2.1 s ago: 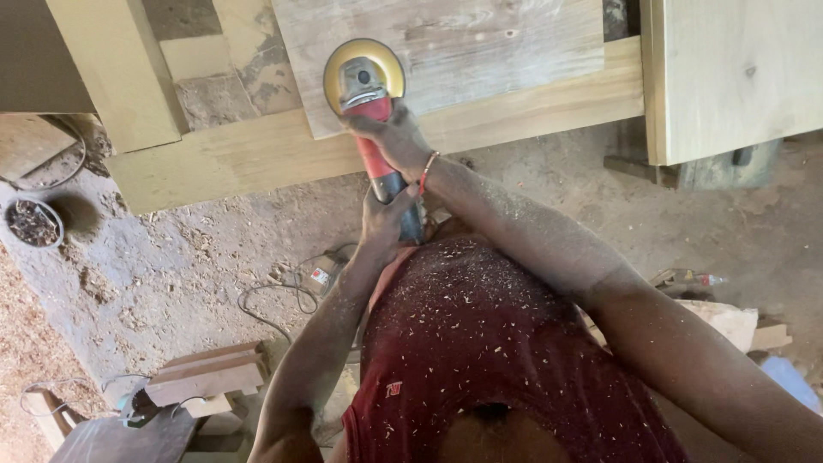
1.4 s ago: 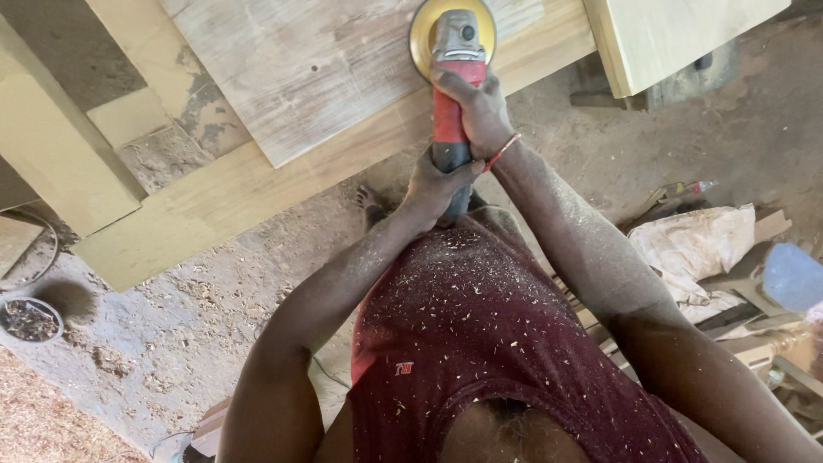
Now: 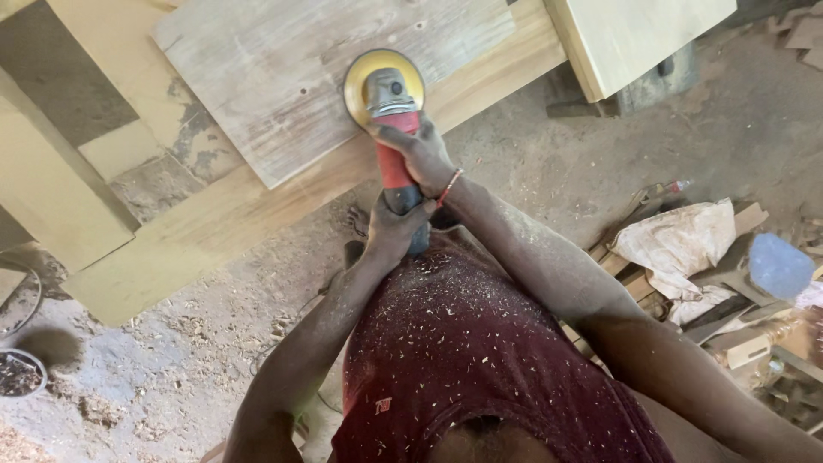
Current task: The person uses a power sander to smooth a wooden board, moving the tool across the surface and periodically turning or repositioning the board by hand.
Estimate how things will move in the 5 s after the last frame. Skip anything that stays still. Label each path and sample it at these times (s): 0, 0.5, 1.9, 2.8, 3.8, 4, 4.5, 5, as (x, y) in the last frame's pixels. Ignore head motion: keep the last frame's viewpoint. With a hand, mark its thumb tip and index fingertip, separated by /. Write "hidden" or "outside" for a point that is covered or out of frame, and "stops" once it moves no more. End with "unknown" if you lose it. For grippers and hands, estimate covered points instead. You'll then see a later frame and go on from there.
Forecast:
red power sander with yellow disc: (395, 139) (470, 53) outside outside (247, 34) outside outside outside
left hand: (432, 204)/(417, 193) (499, 115)/(479, 113) outside outside (310, 67)/(309, 73) (362, 36)/(358, 47) outside (491, 2)/(475, 10)
right hand: (373, 132)/(382, 117) (464, 21)/(458, 28) outside outside (205, 17)/(226, 32) outside outside outside

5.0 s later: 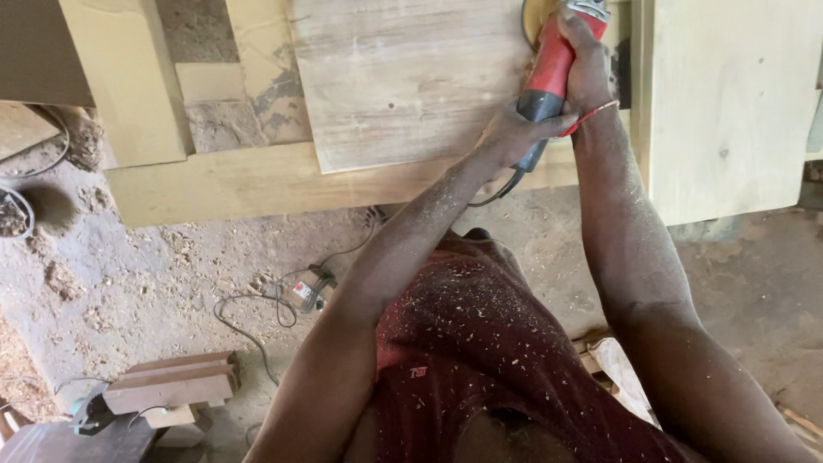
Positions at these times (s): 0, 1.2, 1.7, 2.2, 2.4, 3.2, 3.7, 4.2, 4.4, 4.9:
red power sander with yellow disc: (550, 67) (521, 77) (593, 86) (406, 126) (436, 124) (617, 120) (484, 150) (465, 163) (527, 148) (563, 123)
left hand: (570, 120)/(551, 115) (536, 139)/(523, 133) (610, 139)/(590, 134) (443, 187)/(431, 180) (463, 188)/(452, 182) (629, 177)/(609, 166) (506, 216)/(490, 209) (493, 229)/(479, 214) (544, 218)/(523, 205) (575, 187)/(550, 177)
right hand: (568, 19)/(548, 34) (518, 43)/(511, 50) (613, 42)/(594, 51) (385, 114)/(399, 103) (416, 113)/(422, 110) (634, 86)/(620, 88) (474, 135)/(482, 130) (447, 150)/(455, 146) (520, 136)/(517, 134) (565, 97)/(550, 102)

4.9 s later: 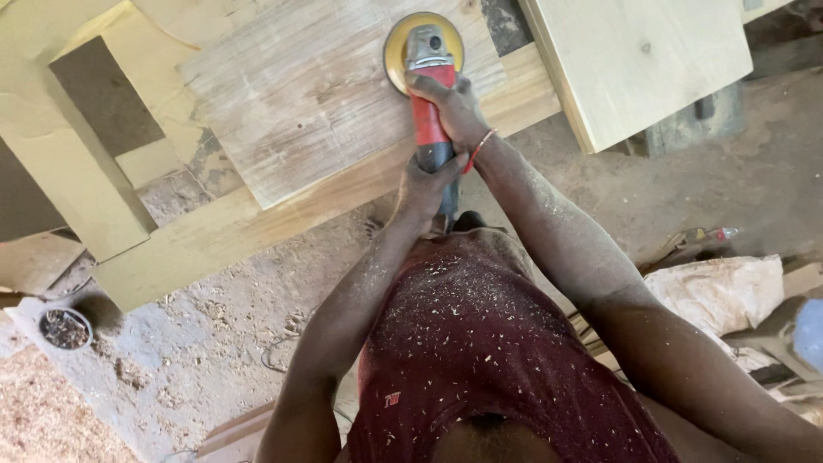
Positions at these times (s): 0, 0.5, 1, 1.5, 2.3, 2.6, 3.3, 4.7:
red power sander with yellow disc: (431, 103) (417, 85) (442, 51) (445, 14) (424, 7) (464, 16) (280, 159) (505, 88)
left hand: (465, 159)/(449, 154) (453, 144)/(435, 139) (476, 107)/(458, 105) (483, 62)/(469, 70) (471, 51)/(459, 59) (501, 58)/(484, 61) (332, 187)/(331, 183) (530, 138)/(519, 128)
right hand: (411, 82)/(411, 87) (398, 68)/(398, 73) (427, 23)/(424, 34) outside outside outside (243, 156)/(261, 154) (503, 48)/(493, 59)

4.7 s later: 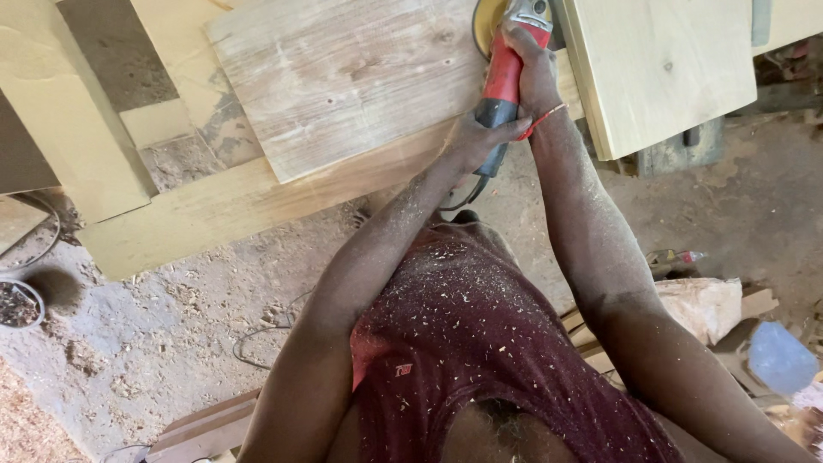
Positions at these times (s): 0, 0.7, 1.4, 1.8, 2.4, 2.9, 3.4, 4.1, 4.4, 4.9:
red power sander with yellow disc: (507, 71) (332, 138) (490, 84) (525, 76) (378, 91) (461, 61) (468, 68) (480, 90) (443, 99) (483, 123)
left hand: (527, 124)/(516, 116) (375, 191)/(365, 183) (511, 147)/(498, 141) (540, 131)/(528, 125) (414, 151)/(407, 150) (483, 125)/(467, 119) (484, 134)/(465, 126) (490, 155)/(471, 141) (463, 165)/(446, 155) (500, 184)/(486, 162)
right hand: (510, 28)/(498, 41) (306, 129)/(336, 121) (482, 56)/(481, 58) (528, 39)/(518, 49) (364, 95)/(371, 99) (459, 47)/(450, 61) (460, 58)/(452, 64) (476, 84)/(464, 82) (442, 96)/(433, 93) (487, 110)/(470, 110)

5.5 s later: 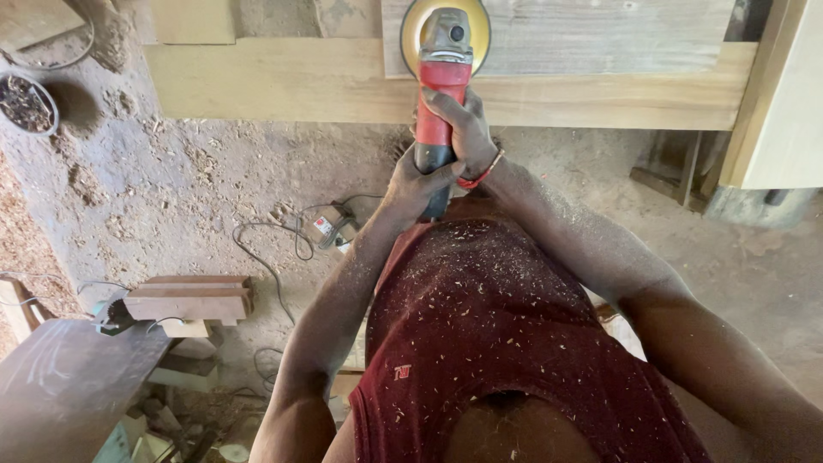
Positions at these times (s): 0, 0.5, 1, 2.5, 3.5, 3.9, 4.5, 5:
red power sander with yellow disc: (440, 100) (447, 99) (442, 103) (486, 47) (485, 18) (620, 33) (715, 55) (509, 3)
left hand: (460, 166)/(452, 148) (469, 165)/(459, 142) (463, 171)/(454, 145) (516, 110)/(501, 110) (509, 84)/(493, 90) (619, 104)/(599, 105) (718, 120)/(684, 120) (532, 67)/(523, 76)
right hand: (430, 95)/(427, 89) (439, 92)/(432, 86) (435, 99)/(431, 89) (481, 25)/(477, 38) outside/(472, 11) outside/(607, 9) (758, 17)/(719, 28) outside

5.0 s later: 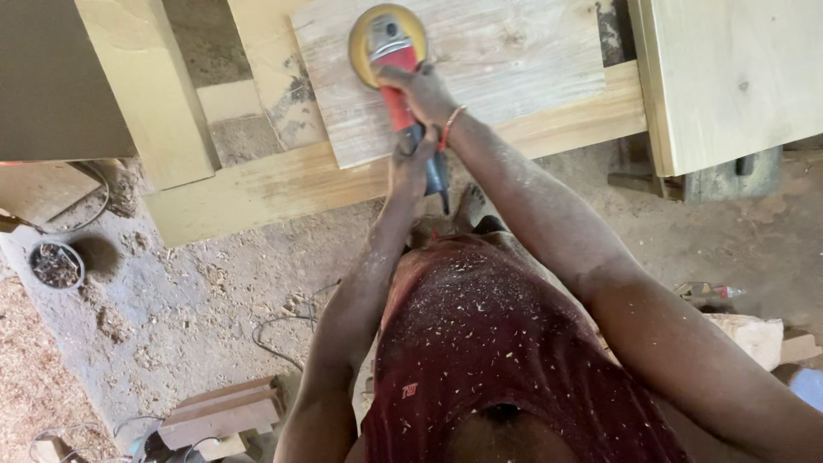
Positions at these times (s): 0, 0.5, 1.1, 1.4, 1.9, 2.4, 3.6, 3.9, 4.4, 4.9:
red power sander with yellow disc: (397, 87) (421, 50) outside (555, 2) outside outside (448, 41) (332, 50) (384, 37) (525, 5)
left hand: (433, 130)/(433, 136) (451, 97)/(451, 111) (564, 35)/(551, 55) (574, 46)/(557, 59) (571, 39)/(559, 54) (555, 40)/(546, 56) (477, 83)/(470, 94) (362, 89)/(372, 98) (412, 75)/(412, 89) (555, 47)/(538, 66)
right hand: (377, 71)/(390, 76) (399, 31)/(399, 43) outside outside outside outside (444, 7)/(438, 25) (312, 26)/(310, 34) (367, 6)/(369, 27) outside

